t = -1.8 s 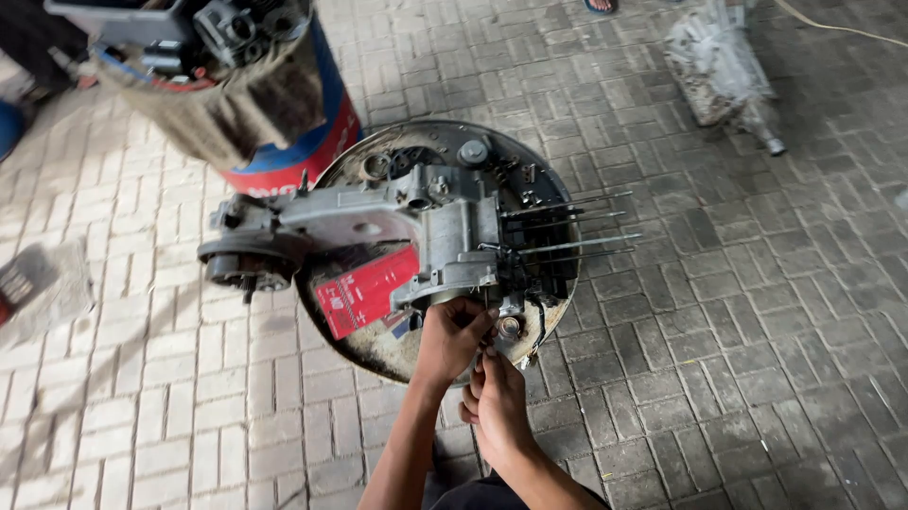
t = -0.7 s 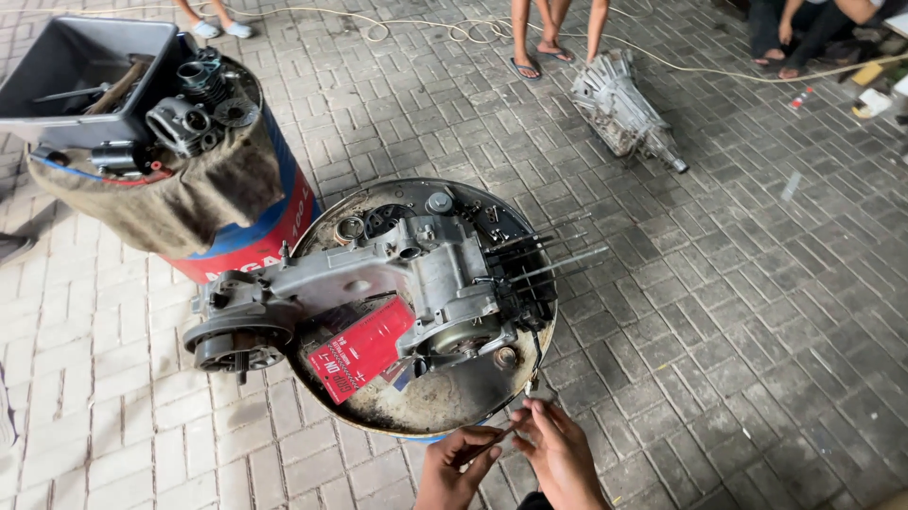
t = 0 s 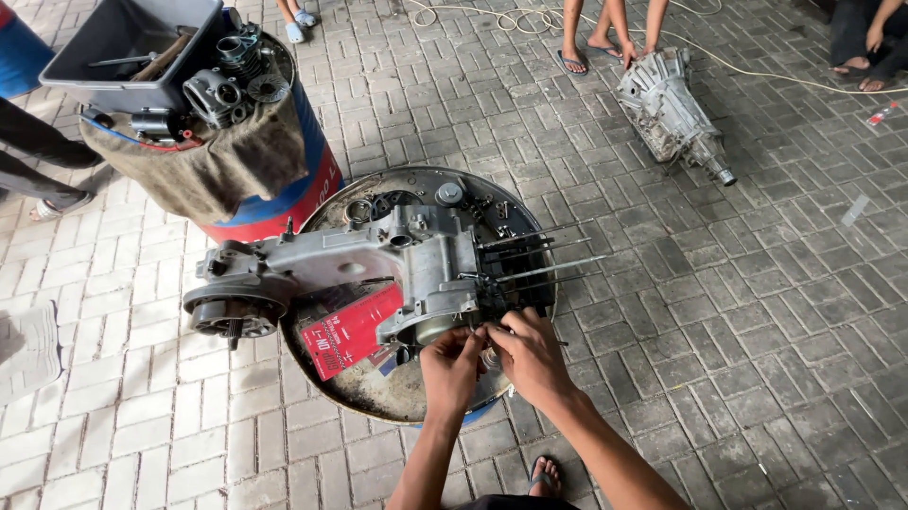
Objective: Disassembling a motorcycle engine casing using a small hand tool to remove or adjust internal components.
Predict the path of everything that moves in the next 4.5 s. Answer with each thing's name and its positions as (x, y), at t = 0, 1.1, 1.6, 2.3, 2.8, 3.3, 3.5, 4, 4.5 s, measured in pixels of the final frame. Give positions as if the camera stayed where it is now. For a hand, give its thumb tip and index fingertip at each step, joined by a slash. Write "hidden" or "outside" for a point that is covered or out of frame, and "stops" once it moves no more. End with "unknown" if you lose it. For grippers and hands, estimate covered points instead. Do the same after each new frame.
metal T-handle socket wrench: (490, 330) (513, 332) (515, 324) (505, 313) (410, 309) (501, 335) (515, 334) (509, 333) (512, 322)
left hand: (482, 330)/(486, 337) (475, 325)/(482, 338) (475, 325)/(483, 336) (473, 323)/(478, 333) (467, 326)/(469, 332) (462, 342)/(468, 358) (474, 333)/(481, 351) (475, 322)/(480, 346) (472, 320)/(479, 339)
right hand: (505, 342)/(486, 325) (522, 340)/(538, 340) (553, 326)/(567, 318) (515, 308)/(521, 292) (398, 316)/(386, 303) (540, 324)/(530, 316) (561, 327)/(554, 323) (540, 326)/(535, 324) (562, 308)/(555, 305)

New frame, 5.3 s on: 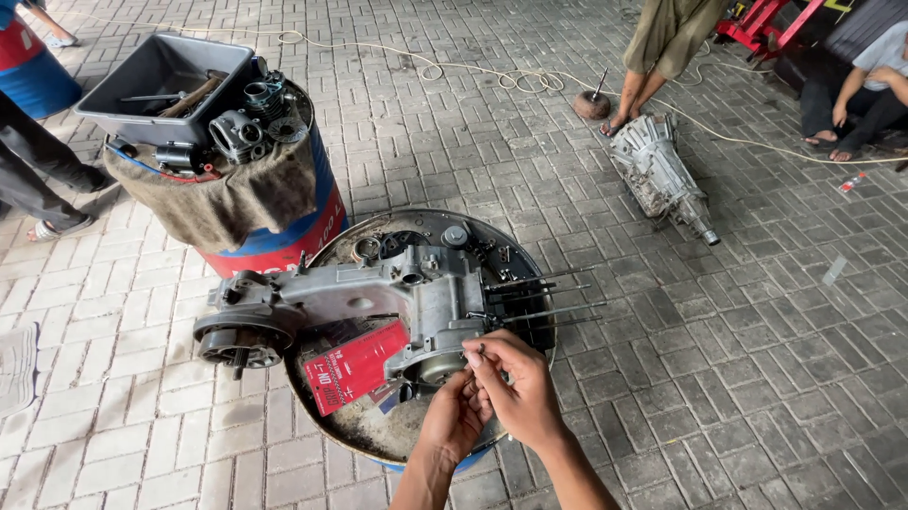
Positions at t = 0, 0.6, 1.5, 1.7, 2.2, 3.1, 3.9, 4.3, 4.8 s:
metal T-handle socket wrench: (478, 357) (510, 375) (506, 373) (505, 375) (499, 378) (530, 356) (491, 350) (528, 373) (505, 376)
right hand: (473, 356)/(462, 352) (561, 375)/(549, 369) (544, 370)/(530, 366) (536, 376)/(526, 370) (520, 384)/(510, 382) (543, 357)/(544, 337) (492, 360)/(480, 345) (535, 375)/(531, 371) (519, 379)/(514, 373)

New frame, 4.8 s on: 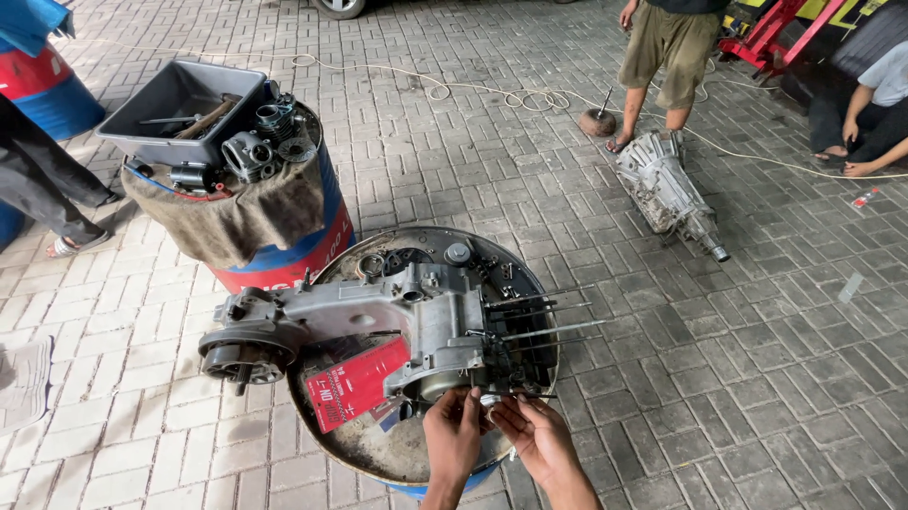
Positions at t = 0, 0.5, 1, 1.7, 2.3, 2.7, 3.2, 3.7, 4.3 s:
metal T-handle socket wrench: (502, 398) (497, 396) (497, 396) (496, 396) (500, 370) (503, 376) (509, 370) (523, 403) (500, 398)
right hand: (518, 401)/(513, 395) (508, 399)/(501, 397) (511, 399)/(502, 399) (512, 398)/(502, 399) (486, 385)/(489, 358) (501, 379)/(491, 376) (505, 374)/(493, 375) (525, 402)/(519, 402) (516, 394)/(507, 397)

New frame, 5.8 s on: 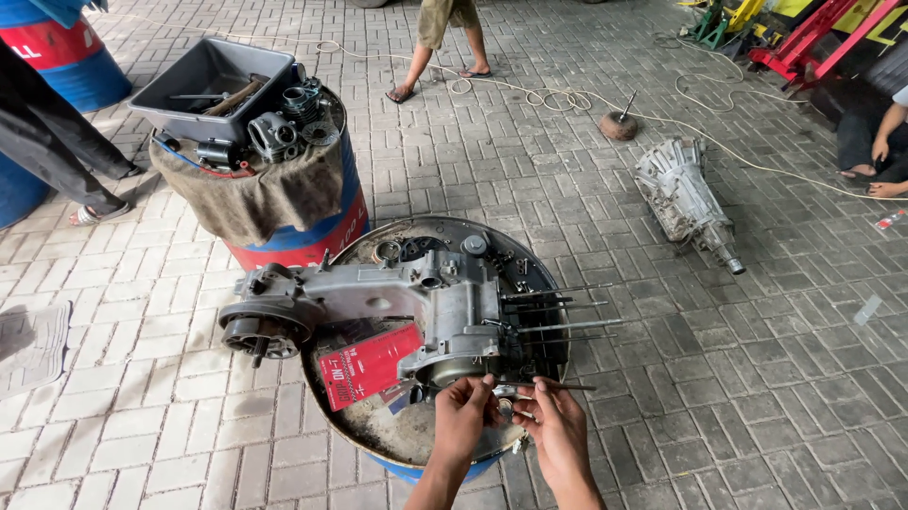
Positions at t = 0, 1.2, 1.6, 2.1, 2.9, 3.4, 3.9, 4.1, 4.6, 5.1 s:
metal T-handle socket wrench: (539, 385) (526, 386) (520, 387) (516, 391) (541, 385) (529, 375) (509, 383) (540, 390) (515, 385) (503, 392)
right hand: (538, 384)/(532, 381) (526, 387)/(522, 384) (525, 390)/(521, 385) (521, 396)/(515, 391) (536, 381)/(528, 386) (517, 376)/(514, 372) (501, 381)/(493, 382) (540, 387)/(532, 386) (527, 381)/(522, 381) (521, 381)/(509, 386)

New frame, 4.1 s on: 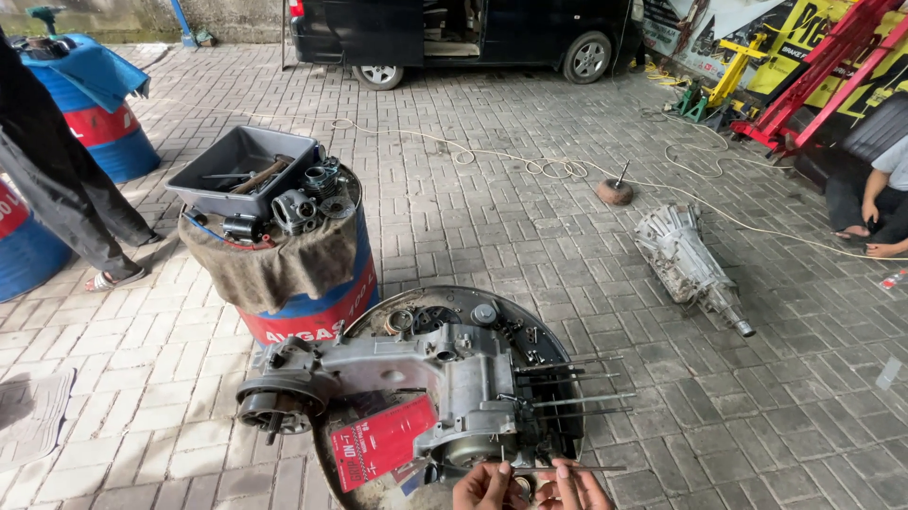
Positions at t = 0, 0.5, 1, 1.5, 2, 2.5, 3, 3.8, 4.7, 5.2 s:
metal T-handle socket wrench: (559, 469) (533, 464) (521, 471) (554, 461) (543, 447) (547, 469) (550, 462) (537, 459) (550, 464) (542, 461)
left hand: (508, 462)/(515, 481) (507, 454)/(508, 475) (506, 454)/(505, 477) (509, 453)/(513, 476) (503, 454)/(505, 468) (519, 471)/(522, 492) (510, 461)/(511, 483) (483, 454)/(476, 473) (482, 482)/(475, 405) (482, 480)/(471, 410)
right hand: (559, 466)/(551, 464) (544, 459)/(539, 458) (538, 459)/(526, 463) (558, 451)/(549, 450) (532, 459)/(520, 457) (537, 471)/(534, 466) (526, 455)/(522, 454) (515, 456)/(528, 451) (512, 463)/(518, 461) (507, 454)/(508, 452)

